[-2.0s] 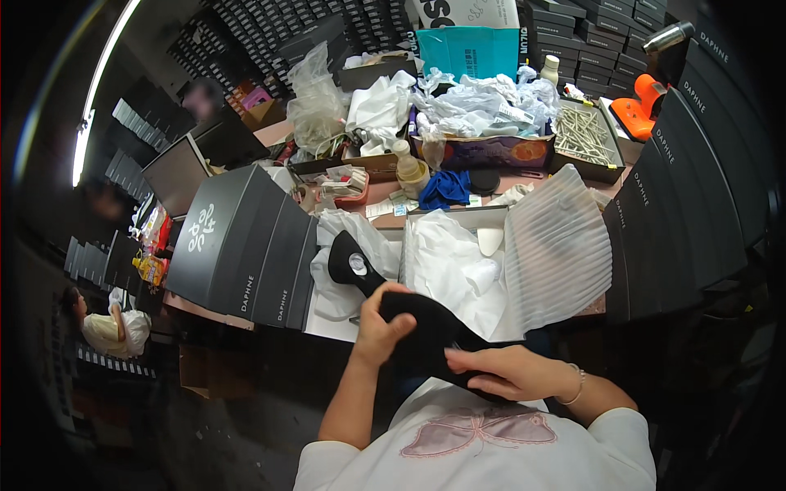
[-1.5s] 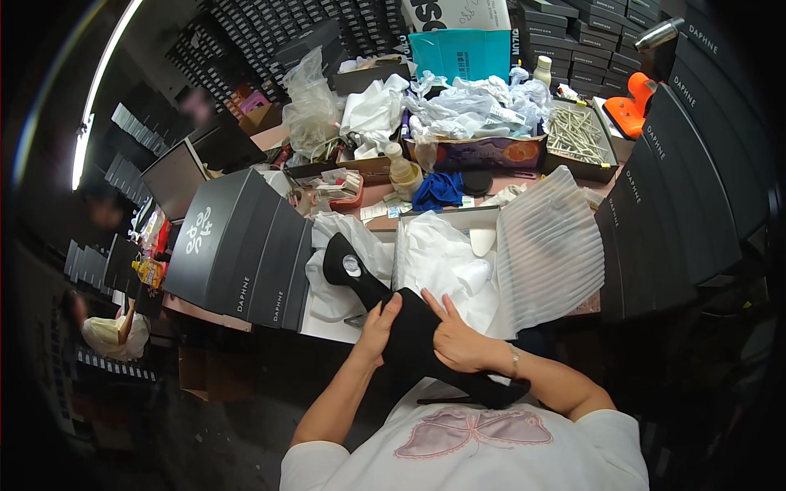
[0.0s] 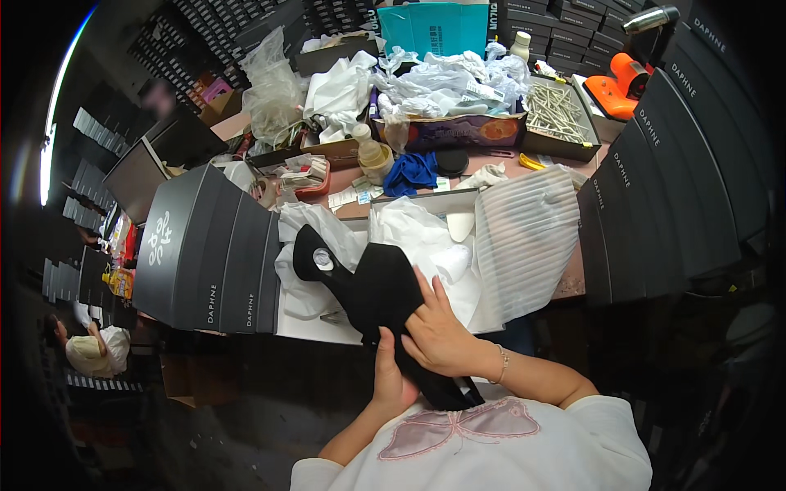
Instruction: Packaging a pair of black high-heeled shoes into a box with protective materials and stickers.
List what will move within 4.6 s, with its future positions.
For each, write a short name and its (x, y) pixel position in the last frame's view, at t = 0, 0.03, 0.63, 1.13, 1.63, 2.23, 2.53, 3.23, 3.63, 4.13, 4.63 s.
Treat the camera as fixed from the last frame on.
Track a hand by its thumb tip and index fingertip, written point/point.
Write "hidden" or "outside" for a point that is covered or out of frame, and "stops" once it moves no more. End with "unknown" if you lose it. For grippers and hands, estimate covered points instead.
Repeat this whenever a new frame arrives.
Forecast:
black high-heeled shoe: (403, 319) (396, 318) (391, 311) (393, 316) (395, 329) (430, 354) (435, 351) (428, 331) (413, 333) (420, 331) (423, 332)
white toe insert: (459, 226) (459, 226) (427, 270) (398, 310) (391, 317) (430, 337) (434, 326) hidden hidden hidden hidden
translucent white foam toe pad: hidden hidden hidden hidden (448, 240) (412, 255) (419, 254) (421, 321) (411, 309) (417, 309) (421, 310)
white fabric shoe bag: (424, 245) (424, 245) (424, 245) (424, 245) (424, 245) (424, 245) (424, 245) (424, 245) (424, 245) (423, 241) (443, 225)
left hand: (367, 328)/(395, 309) (370, 324)/(400, 308) (351, 302)/(408, 298) (352, 321)/(393, 300) (365, 319)/(408, 311) (429, 365)/(387, 307) (422, 337)/(389, 286) (428, 349)/(395, 308) (408, 346)/(389, 311) (415, 342)/(393, 319) (420, 348)/(395, 322)
right hand: (406, 342)/(395, 320) (407, 347)/(393, 323) (457, 210)/(455, 208) (403, 340)/(394, 319) (447, 255)/(439, 240) (406, 255)/(397, 249) (412, 252)/(403, 245) (428, 310)/(421, 300) (449, 250)/(440, 226) (457, 292)/(451, 274) (469, 276)/(461, 255)

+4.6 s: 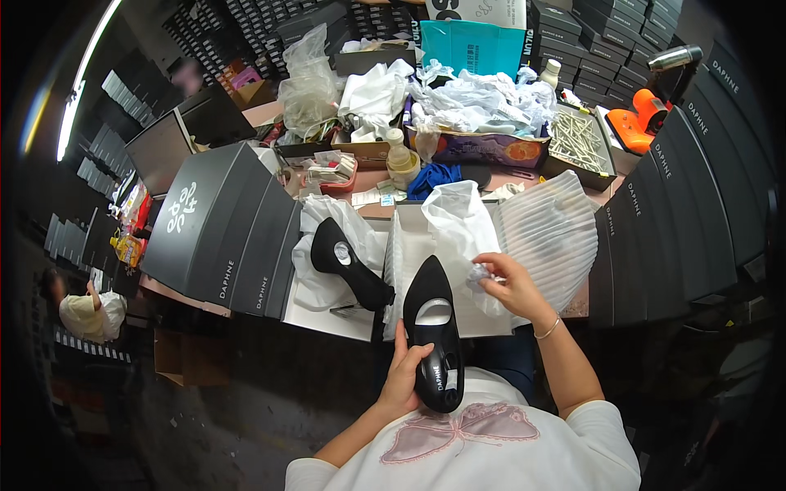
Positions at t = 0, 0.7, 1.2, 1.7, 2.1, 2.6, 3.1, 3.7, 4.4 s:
black high-heeled shoe: (434, 334) (436, 332) (389, 295) (431, 295) (430, 286) (451, 293) (444, 316) (427, 314) (402, 268)
black oval sponge: hidden hidden (549, 233) (549, 233) (526, 234) (484, 246) (476, 284) (484, 215) (413, 398)
white fabric shoe bag: (464, 233) (442, 210) stops
ribbed white foam sheet: (547, 242) (547, 242) (541, 236) (495, 244) (489, 273) stops
left hand: (431, 347)/(406, 322) (440, 363)/(402, 313) (353, 341)/(397, 321) (396, 302)/(436, 305) (434, 295)/(455, 286) (466, 323)/(438, 292) (445, 338)/(455, 331) (407, 335)/(432, 341) (399, 280)/(414, 286)
right hand: (483, 285)/(478, 264) (443, 301)/(447, 255) (556, 310)/(555, 295) (483, 269)/(479, 257) (531, 243)/(530, 240) (484, 264)/(473, 252) (495, 263)/(484, 249) (482, 236)/(473, 218) (435, 413)/(407, 404)

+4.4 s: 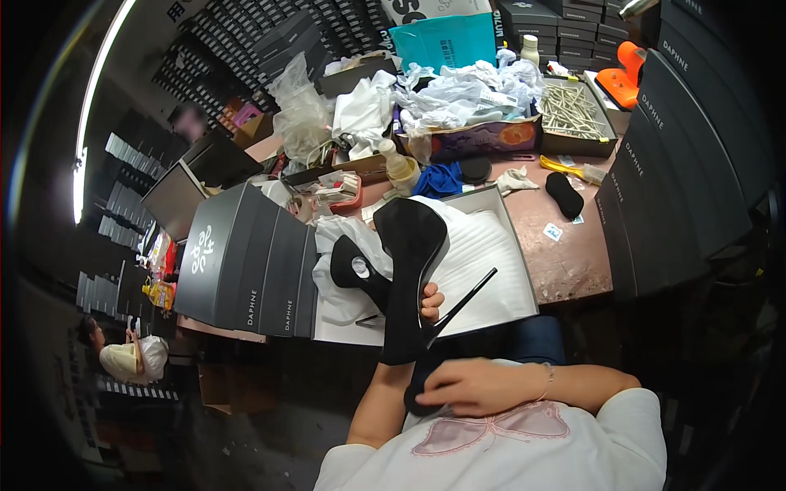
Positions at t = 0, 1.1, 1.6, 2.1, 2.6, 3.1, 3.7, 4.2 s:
black high-heeled shoe: (409, 273) (432, 312) (393, 313) (408, 336) (409, 363) (393, 314) (511, 363) (514, 355)
black oval sponge: (422, 395) (466, 237) (491, 304) (485, 238) (468, 312) (466, 292) (444, 299) (452, 292)
left hand: (408, 285)/(424, 288) (407, 285)/(435, 271) (385, 296)/(410, 288) (405, 326)/(437, 326) (421, 314)/(436, 323) (412, 312)/(440, 300) (450, 345)/(416, 292) (470, 331)/(443, 299)
right hand: (454, 408)/(424, 403) (463, 239)/(462, 209) (507, 322)/(490, 293) (484, 236)/(481, 216) (477, 326)/(467, 308) (463, 302)/(458, 288) (445, 324)/(440, 282) (449, 320)/(448, 287)

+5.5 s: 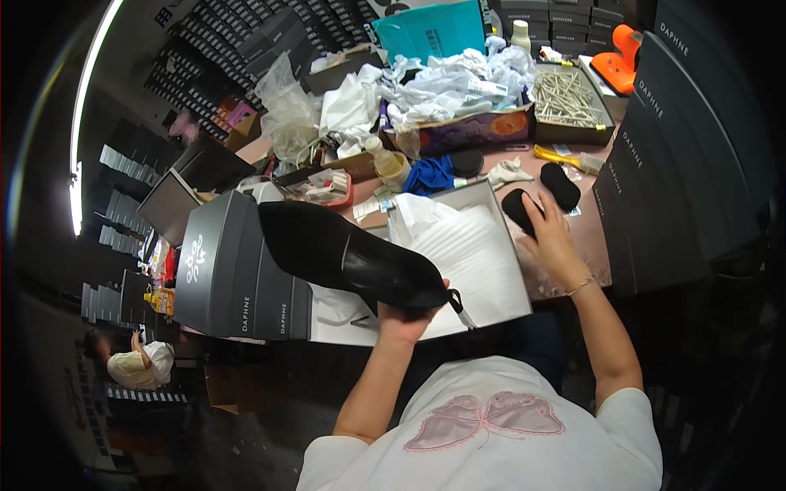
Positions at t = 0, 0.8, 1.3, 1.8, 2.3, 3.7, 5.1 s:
black high-heeled shoe: (354, 260) (424, 246) (496, 252) (464, 269) (453, 299) (520, 254) (383, 257)
black high-heeled shoe: (344, 273) (344, 273) (344, 287) (350, 316) (383, 333) (322, 289) (322, 289)
black oval sponge: (523, 212) (526, 190) stops
white fabric shoe bag: (424, 217) (424, 217) (424, 217) (424, 217) (424, 217) (401, 206) (354, 249)
left hand: (388, 274)/(414, 268) (475, 333)/(484, 333) (345, 292)/(335, 286) (379, 317)/(393, 305) (411, 320)/(423, 309) (322, 144)/(325, 130) (407, 321)/(416, 309)
right hand: (527, 234)/(527, 199) (471, 315)/(464, 245) (538, 264)/(485, 268) (510, 279)/(455, 278) (491, 302)/(437, 309) (560, 266)/(522, 273) (403, 303)/(393, 278)

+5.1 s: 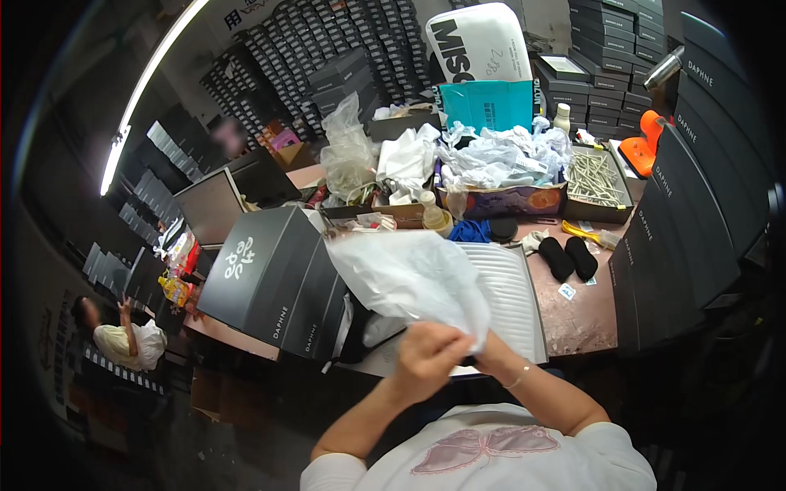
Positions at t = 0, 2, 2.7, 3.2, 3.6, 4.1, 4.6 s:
black high-heeled shoe: (436, 292) (534, 315) (624, 337) (602, 295) (607, 310) (468, 315) (466, 322)
white fabric shoe bag: (411, 280) (519, 314) (614, 330) (582, 292) (591, 305) (464, 316) (463, 320)
ribbed white foam sheet: (501, 295) (501, 295) (503, 273) (455, 309) (484, 303) (571, 285) (571, 285)
left hand: (454, 346)/(468, 334) (499, 373)/(485, 329) (528, 299)/(527, 292) (468, 298)/(437, 280) (477, 312)/(477, 309) (510, 412)/(513, 413) (425, 367)/(435, 370)
right hand: (448, 333)/(438, 313) (542, 324)/(517, 314) (602, 351)/(590, 325) (589, 337)/(578, 312) (574, 322)/(558, 299) (485, 337)/(479, 322) (486, 356)/(484, 323)

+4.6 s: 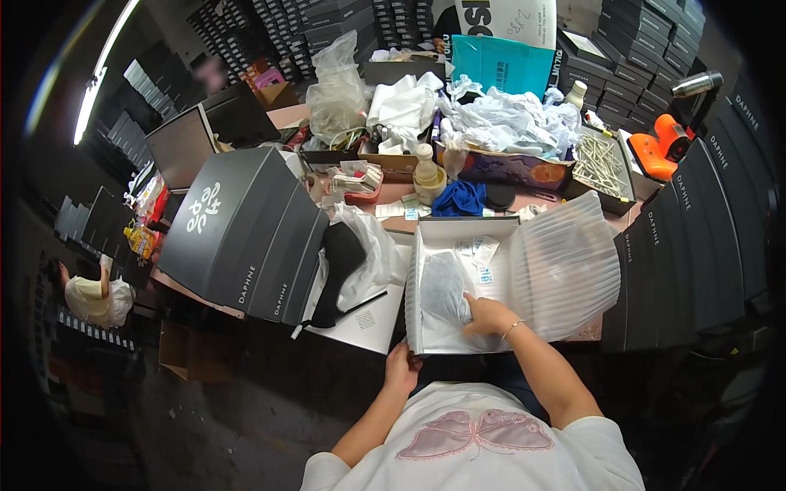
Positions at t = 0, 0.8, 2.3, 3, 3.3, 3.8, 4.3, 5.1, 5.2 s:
black high-heeled shoe: (338, 271) (338, 271) (383, 285) (501, 282) (497, 288) (490, 314) (455, 323) (427, 332) (432, 333)
white fabric shoe bag: (371, 254) (371, 254) (371, 254) (371, 254) (361, 254) (395, 191) (388, 265) (372, 287) (368, 295)
ribbed white foam sheet: (565, 268) (526, 283) (536, 274) stops
left hand: (402, 336)/(412, 340) (508, 312)/(512, 298) (376, 299)/(402, 291) (359, 276)/(349, 263) (336, 232)/(330, 231) (406, 262)/(406, 262) (392, 321)/(361, 296) (351, 342)/(322, 330) (328, 343)/(308, 330)
right hand: (468, 330)/(467, 294) (490, 328)/(483, 304) (453, 317)/(412, 329) (527, 352)/(499, 328) (527, 355)/(500, 328) (560, 360)/(503, 344) (484, 336)/(468, 329) (473, 346)/(442, 348) (472, 349)/(443, 348)

